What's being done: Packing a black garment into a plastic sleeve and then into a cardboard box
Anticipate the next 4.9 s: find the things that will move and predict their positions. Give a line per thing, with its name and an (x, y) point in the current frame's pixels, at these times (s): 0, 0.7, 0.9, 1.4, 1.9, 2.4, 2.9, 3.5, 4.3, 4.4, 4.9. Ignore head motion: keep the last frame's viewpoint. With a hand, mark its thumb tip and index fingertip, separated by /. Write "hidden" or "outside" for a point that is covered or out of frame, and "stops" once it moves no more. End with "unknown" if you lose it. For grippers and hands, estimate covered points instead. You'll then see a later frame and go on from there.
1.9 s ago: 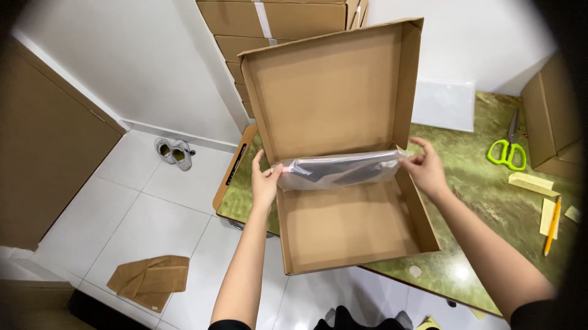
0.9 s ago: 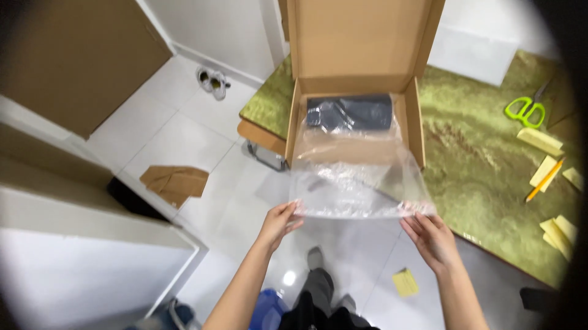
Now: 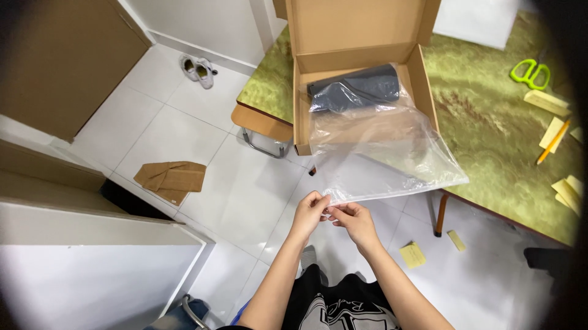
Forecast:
clear plastic zip bag: (377, 142) (375, 141) (375, 140) (375, 141) (364, 148) (362, 148) (362, 149) (368, 145) (365, 123) (363, 119) (362, 143)
left hand: (330, 197)/(327, 206) (331, 203)/(330, 210) (332, 202)/(331, 210) (328, 203)/(326, 210) (308, 201)/(306, 203) (398, 210)/(397, 191) (387, 205)/(384, 187) (348, 180)/(351, 177) (353, 103)/(363, 92) (354, 106)/(362, 98) (302, 64)/(309, 61)
right hand: (327, 209)/(330, 208) (331, 211)/(330, 211) (331, 211)/(331, 211) (346, 206)/(343, 207) (451, 185)/(448, 190) (451, 189)/(445, 192) (453, 191)/(448, 192) (454, 191)/(464, 191) (343, 133)/(353, 135) (345, 126)/(353, 129) (356, 98)/(355, 114)

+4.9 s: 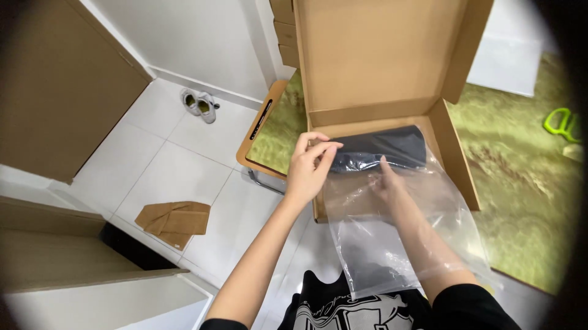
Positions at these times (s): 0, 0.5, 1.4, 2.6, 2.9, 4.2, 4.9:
clear plastic zip bag: (395, 215) (401, 195) (405, 165) (354, 158) (342, 152) stops
rolled black garment: (377, 149) (376, 135) (385, 135) (533, 178) (467, 198) (469, 280) outside
left hand: (333, 148)/(340, 144) (314, 146)/(319, 143) (283, 126)/(289, 126) (266, 165)/(256, 164) (315, 184)/(310, 170) (485, 263)/(474, 241) outside/(531, 191)
right hand: (379, 154)/(377, 168) (370, 124)/(370, 142) (405, 121)/(400, 126) (545, 177)/(538, 170) (476, 197)/(474, 188) (469, 274)/(454, 259) (583, 217)/outside

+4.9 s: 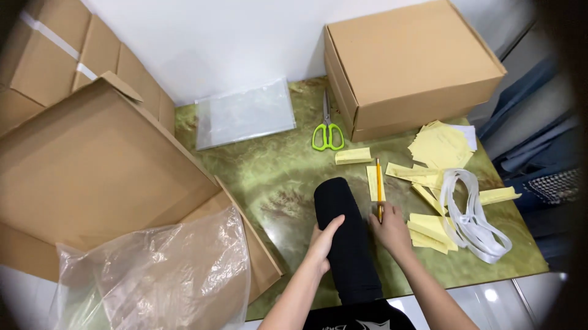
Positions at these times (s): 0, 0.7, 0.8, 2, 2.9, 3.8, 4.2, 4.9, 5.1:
rolled black garment: (347, 238) (343, 220) (336, 221) (320, 223) (325, 229) (321, 231) (331, 224) (358, 213) (358, 212)
yellow pencil: (379, 190) (365, 207) (361, 198) (401, 190) stops
folded yellow paper note: (353, 156) (353, 156) (353, 156) (353, 156) (353, 156) (323, 168) (369, 163) (404, 165) (404, 162)
folded yellow paper note: (375, 183) (375, 183) (375, 183) (375, 183) (362, 208) (431, 180) stops
left hand: (346, 211)/(324, 220) (338, 196)/(328, 199) (334, 193)/(314, 205) (311, 197)/(296, 211) (323, 200)/(304, 213) (312, 203)/(299, 215) (330, 196)/(310, 208) (362, 186)/(335, 195) (361, 184)/(335, 194)
right hand: (369, 216)/(379, 205) (370, 235)/(364, 228) (372, 238)/(367, 229) (352, 234)/(352, 221) (361, 209)/(365, 190) (330, 189)/(327, 182) (385, 171)/(384, 164) (414, 184)/(410, 184) (417, 184)/(413, 184)

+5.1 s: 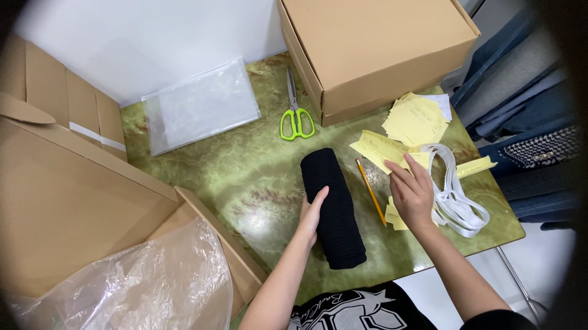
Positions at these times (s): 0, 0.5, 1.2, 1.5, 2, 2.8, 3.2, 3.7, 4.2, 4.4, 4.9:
rolled black garment: (334, 208) (333, 208) (332, 210) (333, 211) (339, 207) (356, 192) (347, 196) (350, 192) (358, 186) (358, 187) (353, 186)
yellow pencil: (371, 192) (371, 192) (371, 192) (371, 192) (371, 192) (371, 192) (371, 192) (370, 180) (388, 157) (392, 160) (424, 168)
folded yellow paper note: (377, 151) (390, 171) (429, 178) (428, 152) (407, 149) stops
left hand: (333, 181)/(309, 189) (333, 179)/(309, 189) (336, 182)/(311, 190) (337, 184)/(311, 191) (341, 178)/(318, 189) (345, 152)/(335, 163) (338, 142)/(317, 151) (345, 160)/(308, 159) (370, 190)/(328, 169) (369, 189)/(328, 168) (418, 210)/(412, 189)
right hand: (392, 173)/(388, 174) (406, 171)/(410, 168) (448, 176)/(459, 172) (448, 158)/(457, 152) (397, 186)/(404, 173) (350, 193)/(368, 167) (348, 193)/(361, 170) (370, 190)/(374, 190) (397, 166)/(399, 164) (401, 167)/(402, 165) (421, 161)/(419, 159)

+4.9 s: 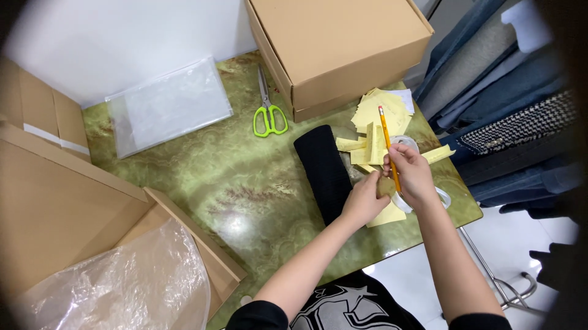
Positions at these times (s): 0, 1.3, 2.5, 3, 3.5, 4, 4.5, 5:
rolled black garment: (326, 177) (326, 177) (338, 172) (340, 174) stops
yellow pencil: (390, 150) (416, 181) (340, 179) (355, 160) (373, 160) (350, 180) (310, 188) (321, 194)
creased yellow paper note: (386, 190) (397, 200) (408, 198) (408, 198) (408, 198) (408, 198) (408, 198) hidden
left hand: (390, 196)/(383, 177) (329, 186)/(329, 174) (342, 180)/(327, 156) (348, 189)/(320, 167) (340, 193)/(321, 183) (321, 191)/(321, 187) (230, 231)/(232, 222) (190, 327)/(194, 316)
right hand: (389, 149)/(388, 147) (413, 197)/(414, 193) (347, 184)/(344, 177) (358, 173)/(354, 170) (374, 177)/(377, 166) (351, 195)/(342, 183) (303, 225)/(311, 212) (261, 249)/(266, 241)

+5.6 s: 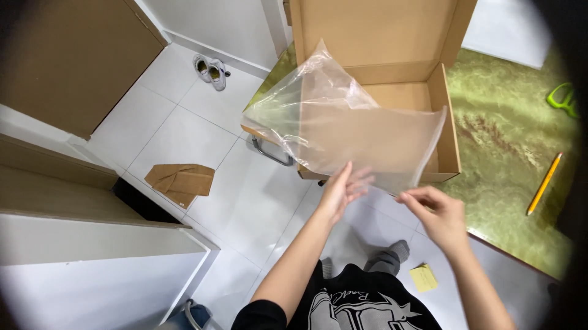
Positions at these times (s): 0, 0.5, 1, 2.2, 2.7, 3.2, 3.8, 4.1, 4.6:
clear plastic zip bag: (345, 128) (358, 152) (357, 155) (365, 185) (366, 171) (367, 179) (356, 169) (319, 174) (294, 168)
left hand: (352, 160)/(354, 165) (280, 165)/(282, 162) (253, 176)/(264, 164) (278, 183)/(274, 185) (269, 175)/(271, 176) (266, 168)/(265, 165) (262, 137)/(265, 135) (233, 142)/(238, 140) (170, 156)/(172, 155)
right hand: (400, 197)/(402, 192) (433, 228)/(438, 220) (446, 182)/(443, 185) (359, 127)/(362, 112) (319, 123)/(323, 117) (335, 134)/(336, 130) (335, 145)/(336, 142) (344, 169)/(343, 158) (364, 154)/(369, 156)

